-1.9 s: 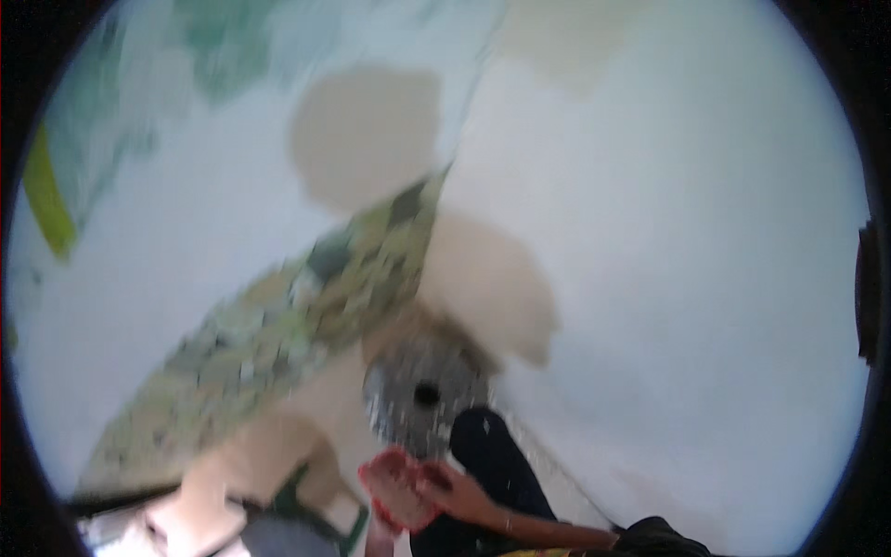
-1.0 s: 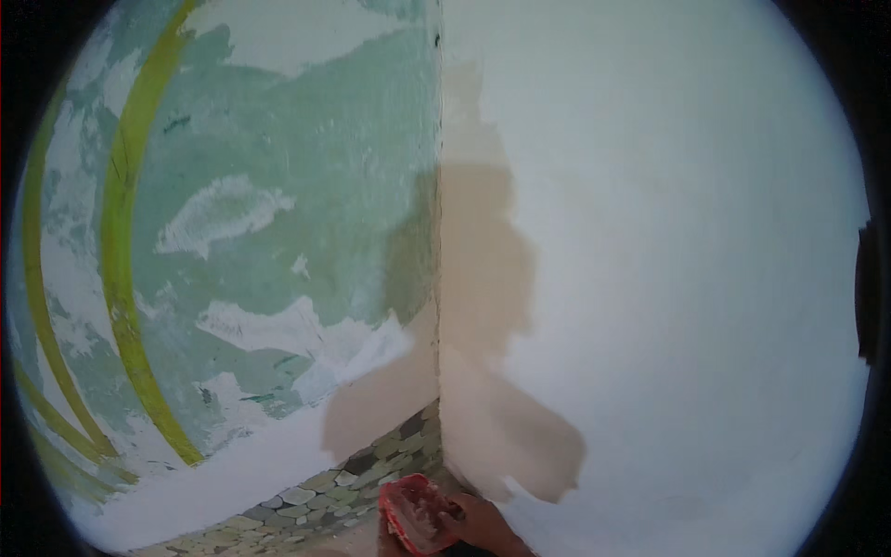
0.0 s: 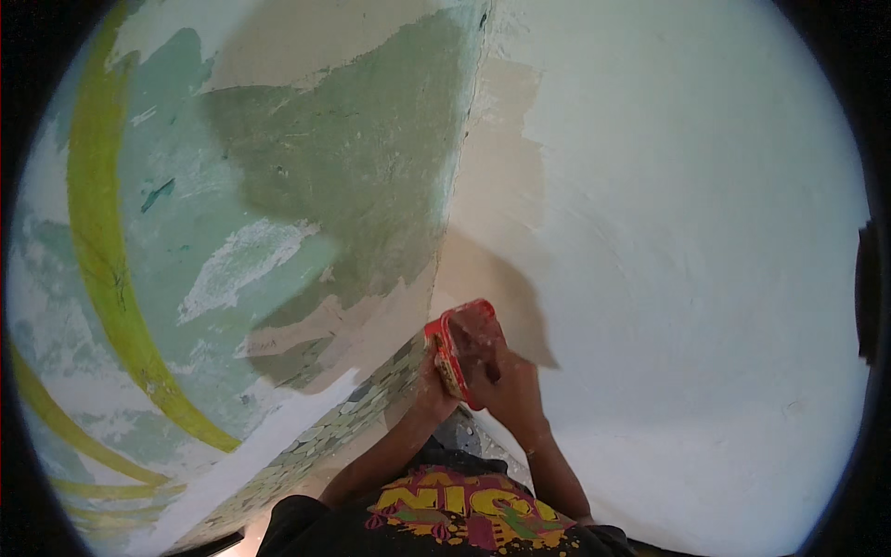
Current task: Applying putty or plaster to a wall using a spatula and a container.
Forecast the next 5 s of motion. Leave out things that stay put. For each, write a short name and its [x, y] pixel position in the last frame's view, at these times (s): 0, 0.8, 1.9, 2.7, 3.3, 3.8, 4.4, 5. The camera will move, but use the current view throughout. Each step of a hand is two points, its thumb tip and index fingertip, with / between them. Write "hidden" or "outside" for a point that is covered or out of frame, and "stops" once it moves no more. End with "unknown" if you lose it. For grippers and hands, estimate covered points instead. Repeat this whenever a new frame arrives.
red plastic putty container: [466, 352] [458, 304] [466, 318] [462, 318] [459, 317] [458, 321] [457, 328] [451, 326]
red putty spatula: [480, 348] [519, 255] [487, 112] [507, 102] [611, 159] [577, 206] [538, 104] [560, 140]
left hand: [426, 338]/[460, 327] [416, 284]/[453, 279] [433, 295]/[468, 295] unknown
right hand: [478, 366]/[485, 348] [515, 261]/[525, 251] [508, 161]/[505, 142] [533, 151]/[528, 132] [600, 220]/[595, 175] [584, 212]/[576, 209] [540, 140]/[536, 99] [572, 178]/[571, 121]

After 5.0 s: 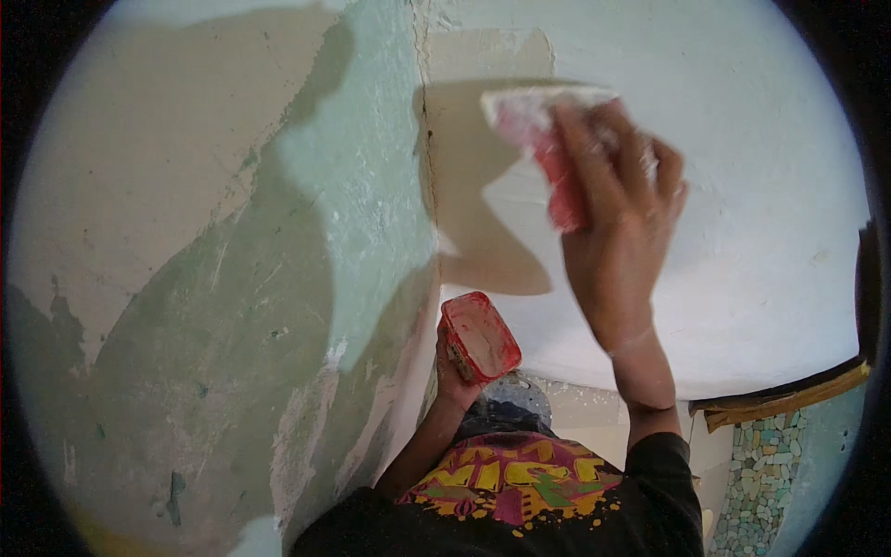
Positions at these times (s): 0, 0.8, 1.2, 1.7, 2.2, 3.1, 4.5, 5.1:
red putty spatula: [550, 139] [570, 93] [533, 158] [561, 84] [545, 62] [479, 139] [473, 142] [496, 202]
right hand: [577, 179]/[561, 114] [584, 112]/[575, 56] [534, 188]/[524, 139] [537, 129]/[535, 72] [554, 97]/[546, 31] [454, 178]/[460, 149] [497, 171]/[461, 122] [502, 227]/[492, 183]

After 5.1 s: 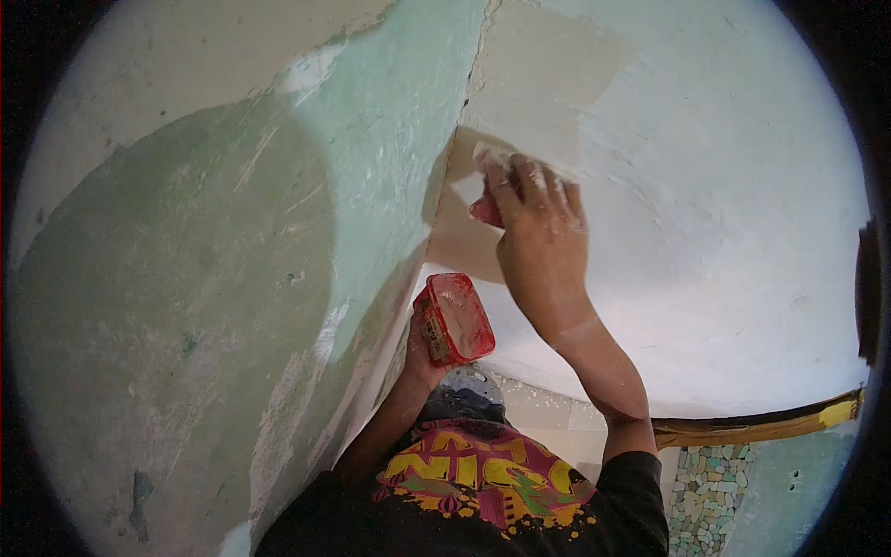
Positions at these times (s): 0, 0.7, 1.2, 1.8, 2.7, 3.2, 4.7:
red putty spatula: [504, 181] [526, 102] [506, 179] [582, 231] [509, 253] [538, 278] [522, 286]
left hand: [415, 301]/[453, 295] [417, 301]/[453, 295] [416, 303]/[452, 294] [410, 305]/[443, 293] [421, 300]/[458, 288] [418, 292]/[456, 286] [451, 277]/[494, 273]
right hand: [505, 207]/[504, 162] [524, 129]/[526, 74] [487, 211]/[492, 160] [549, 268]/[563, 217] [521, 276]/[512, 227] [552, 290]/[542, 269] [539, 292]/[540, 261]

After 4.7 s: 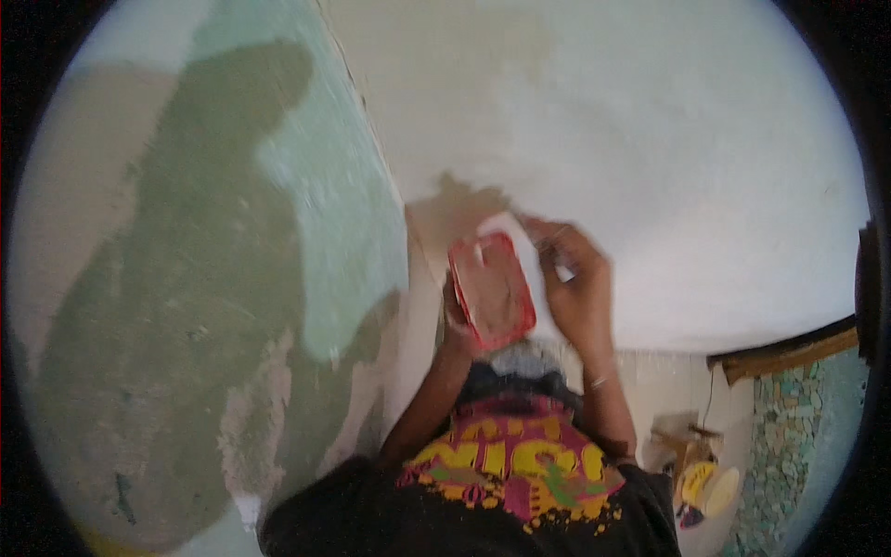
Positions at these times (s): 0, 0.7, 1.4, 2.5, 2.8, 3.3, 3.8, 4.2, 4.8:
red plastic putty container: [490, 291] [499, 296] [505, 292] [509, 289] [507, 286] [507, 286] [502, 286] [504, 285] [491, 293]
red putty spatula: [523, 251] [503, 297] [566, 261] outside [455, 108] outside [456, 142] [506, 172] [464, 131]
left hand: [459, 259]/[504, 244] [446, 286]/[485, 263] [466, 290]/[503, 272] [468, 284]/[507, 272] [464, 281]/[506, 267] [464, 279]/[503, 266] [461, 275]/[500, 260] stops
right hand: [546, 252]/[535, 218] [512, 314]/[510, 289] [573, 284]/[571, 259] [576, 52]/outside [480, 129]/[459, 87] [504, 30]/outside [481, 176]/[452, 128] [514, 202]/[494, 159] [491, 173]/[476, 114]

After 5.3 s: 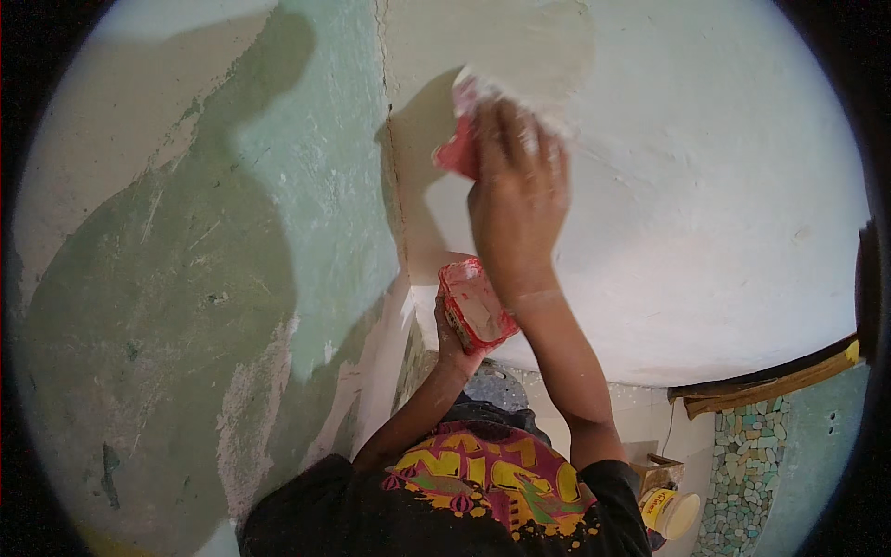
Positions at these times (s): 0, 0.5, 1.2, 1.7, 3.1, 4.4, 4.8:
red putty spatula: [480, 125] [508, 163] [572, 166] [509, 173] [501, 197] [527, 218] [568, 203]
right hand: [495, 164]/[484, 109] [524, 203]/[506, 146] [568, 208]/[570, 152] [523, 214]/[512, 162] [495, 230]/[485, 192] [522, 252]/[513, 211] [563, 237]/[559, 192]

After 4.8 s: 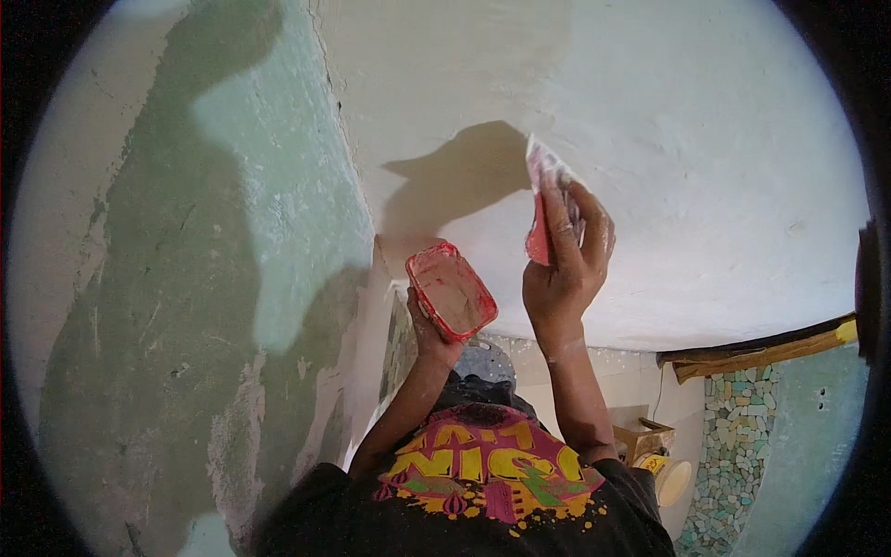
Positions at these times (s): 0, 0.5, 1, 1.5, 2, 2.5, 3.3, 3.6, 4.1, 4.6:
red plastic putty container: [451, 291] [447, 289] [448, 287] [442, 282] [446, 279] [451, 284] [456, 262] [449, 277] [452, 265] [451, 265]
red putty spatula: [548, 192] [526, 209] [486, 227] [451, 279] [456, 273] [462, 275] [516, 230] [527, 214] hidden hidden
left hand: [411, 285]/[442, 267] [412, 282]/[440, 265] [404, 283]/[437, 261] [403, 275]/[432, 253] [411, 269]/[440, 243] [414, 270]/[444, 245] [404, 264]/[452, 238] [404, 278]/[448, 251] [406, 272]/[453, 240] [403, 271]/[452, 244]
right hand: [544, 227]/[538, 182] [522, 239]/[525, 201] [500, 259]/[482, 217] [467, 290]/[469, 280] [454, 287]/[462, 249] [458, 288]/[459, 262] [533, 247]/[525, 226] [522, 233]/[528, 210] unknown

